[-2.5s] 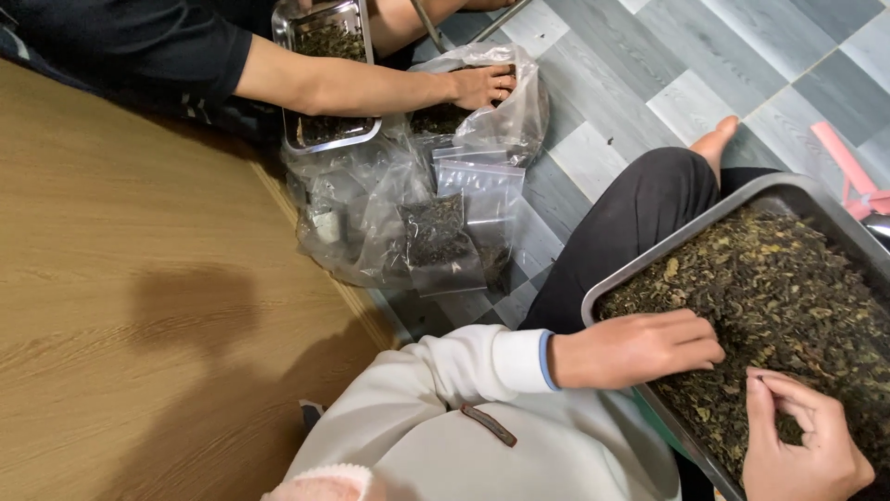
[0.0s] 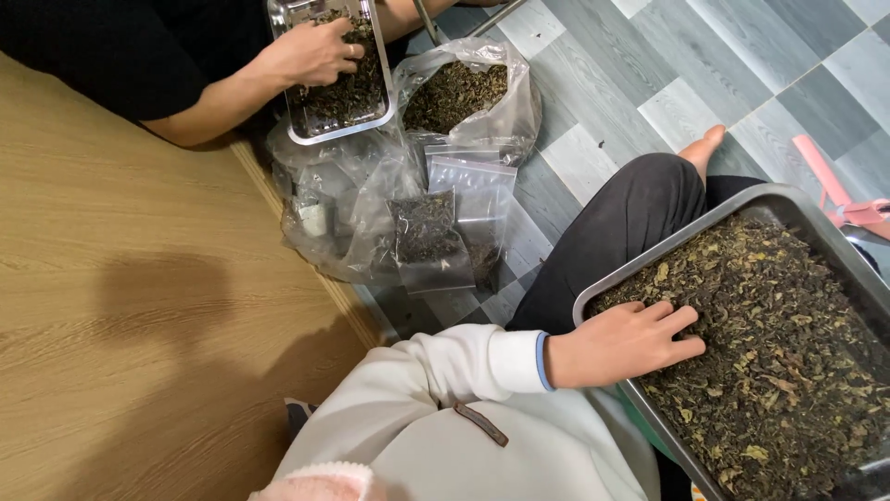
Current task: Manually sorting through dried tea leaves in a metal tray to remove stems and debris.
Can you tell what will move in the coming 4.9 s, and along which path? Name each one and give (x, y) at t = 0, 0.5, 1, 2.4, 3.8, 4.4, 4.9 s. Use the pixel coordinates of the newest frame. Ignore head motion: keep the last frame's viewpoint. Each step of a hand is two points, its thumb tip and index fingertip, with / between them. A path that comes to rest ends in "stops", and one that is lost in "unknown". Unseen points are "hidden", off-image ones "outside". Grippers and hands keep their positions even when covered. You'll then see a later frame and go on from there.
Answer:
small dark tea stem: hidden hidden hidden hidden (735, 340) (714, 338) (780, 423)
left hand: (667, 345)/(683, 341) (659, 340)/(682, 341) (674, 345)/(667, 348) (688, 279)/(680, 285) (724, 333)/(729, 329) (700, 350)/(715, 342) (787, 424)/(784, 432)

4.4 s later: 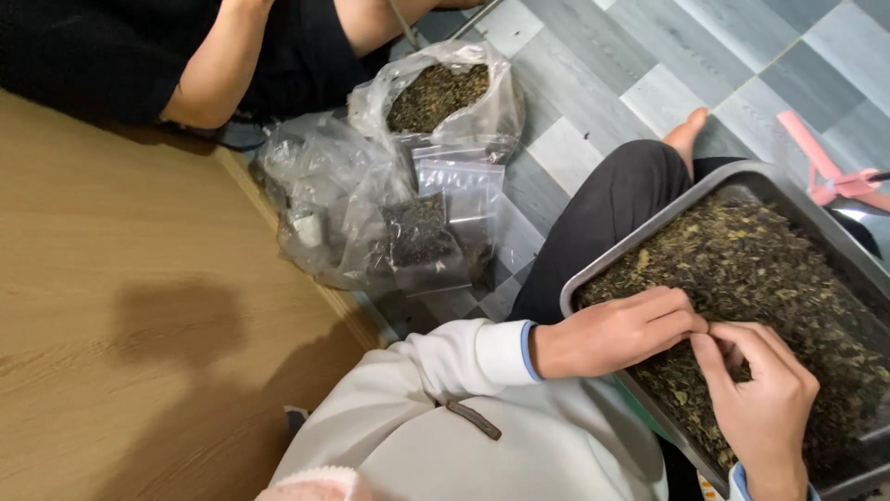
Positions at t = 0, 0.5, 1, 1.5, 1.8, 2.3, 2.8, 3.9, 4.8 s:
small dark tea stem: (705, 327) (776, 408) (790, 455) outside outside hidden hidden hidden hidden
left hand: (690, 339)/(705, 330) (781, 409)/(779, 417) (794, 464)/(759, 434) (709, 249)/(762, 252) (717, 227)/(762, 238) (716, 291)/(712, 284) (686, 303)/(691, 302) (708, 253)/(711, 247) (707, 276)/(722, 268)
right hand: (701, 334)/(706, 335) (759, 404)/(747, 400) (769, 445)/(758, 440) outside outside (837, 373)/(854, 365) (755, 276)/(763, 263) (826, 377)/(842, 380) outside

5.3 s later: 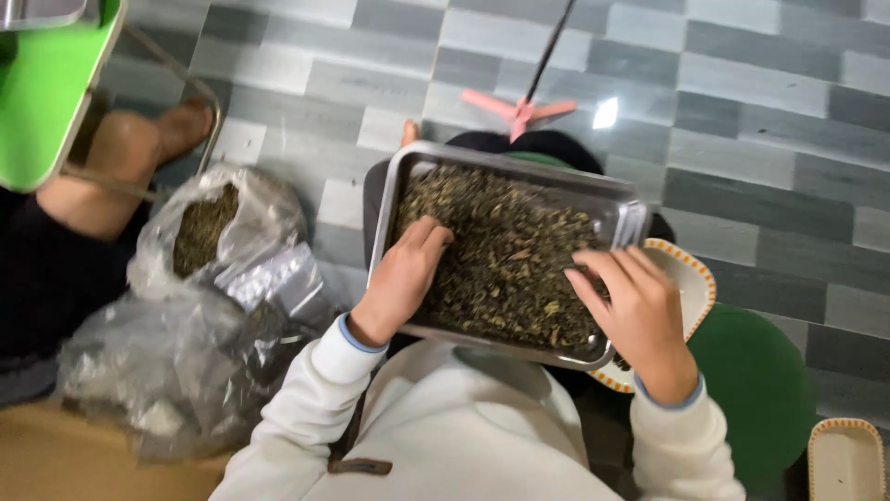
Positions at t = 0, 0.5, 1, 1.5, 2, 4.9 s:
left hand: (440, 245)/(448, 244) (439, 268)/(432, 269) (435, 278)/(423, 282) (438, 280)/(426, 281) (421, 285)/(426, 279) (417, 279)/(417, 281)
right hand: (564, 269)/(572, 258) (463, 206)/(460, 192) (430, 209)/(428, 202) (430, 207)/(439, 206) (461, 255)/(458, 247) (568, 270)/(577, 255)

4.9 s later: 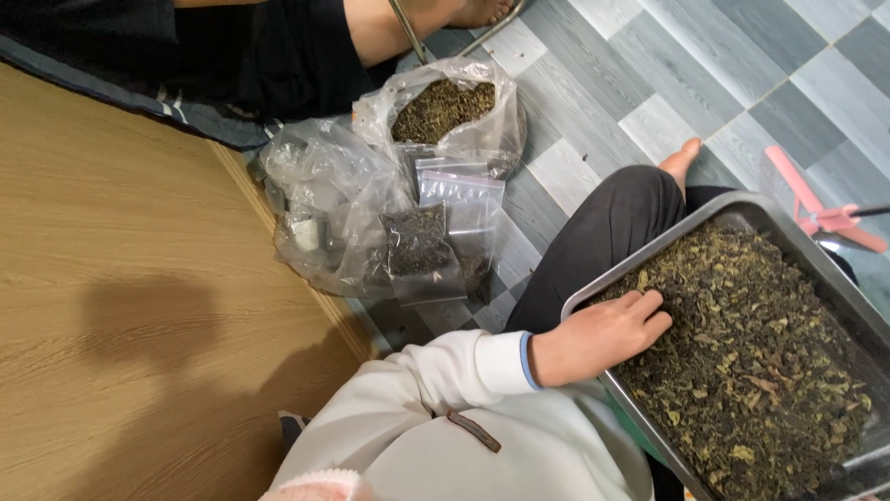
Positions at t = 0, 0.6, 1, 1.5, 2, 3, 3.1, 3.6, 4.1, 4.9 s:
left hand: (638, 325)/(644, 331) (641, 333)/(649, 333) (644, 331)/(653, 331) (670, 359)/(674, 323) (650, 331)/(676, 326) (660, 339)/(673, 339) (660, 340)/(675, 339) (675, 349)/(684, 340) (678, 344)/(677, 338) (679, 356)/(675, 351)
right hand: (792, 436)/(808, 428) (652, 353)/(669, 335) (668, 348)/(670, 341) (711, 370)/(725, 369) (655, 359)/(688, 333) (678, 344)/(688, 342) (679, 344)/(688, 341) (692, 345)/(697, 342) (693, 345)/(699, 342) (695, 352)/(691, 353)

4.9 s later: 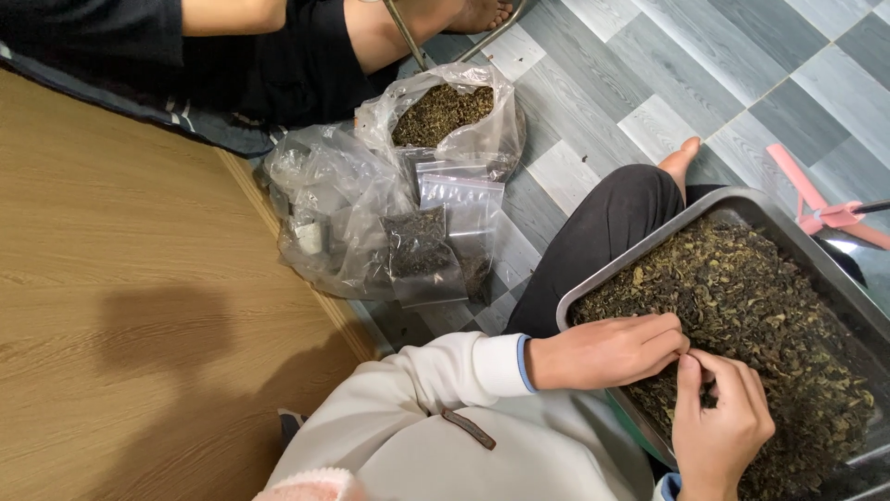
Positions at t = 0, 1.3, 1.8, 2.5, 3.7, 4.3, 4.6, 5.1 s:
small dark tea stem: (684, 352) (782, 437) outside hidden hidden hidden hidden hidden
left hand: (676, 358)/(673, 353) (682, 317)/(685, 313) (669, 296)/(687, 293) (674, 304)/(691, 306) (690, 404)/(693, 398) (684, 324)/(687, 320) (682, 334)/(681, 316) (675, 322)/(683, 318)
right hand: (694, 354)/(691, 355) (796, 434)/(792, 441) outside (773, 426)/(771, 431) (697, 399)/(702, 400) (760, 439)/(767, 433) (746, 443)/(756, 436) (751, 448)/(760, 439)

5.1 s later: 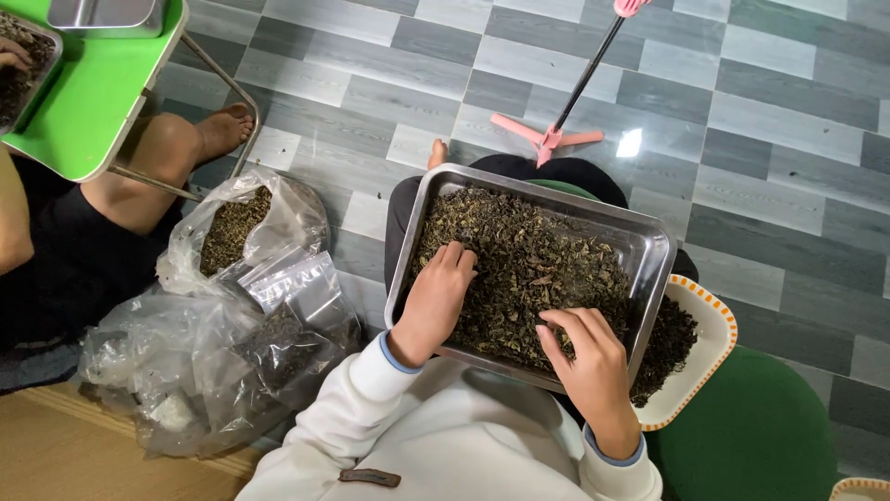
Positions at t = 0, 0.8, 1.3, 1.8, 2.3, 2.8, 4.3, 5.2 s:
dark dried tea leaf with stem: hidden (493, 287) (494, 288) (506, 293) (537, 325) (633, 347) hidden hidden
left hand: (469, 273)/(470, 267) (485, 285)/(487, 272) (488, 289)/(489, 278) (500, 296)/(499, 288) (534, 330)/(541, 331) (498, 338)/(500, 331) (446, 291)/(447, 277) (449, 269)/(439, 261)
right hand: (542, 327)/(544, 317) (494, 295)/(497, 276) (501, 286)/(500, 280) (515, 293)/(515, 287) (541, 336)/(542, 326) (638, 347)/(640, 344) (485, 276)/(484, 268) (489, 273)/(489, 272)

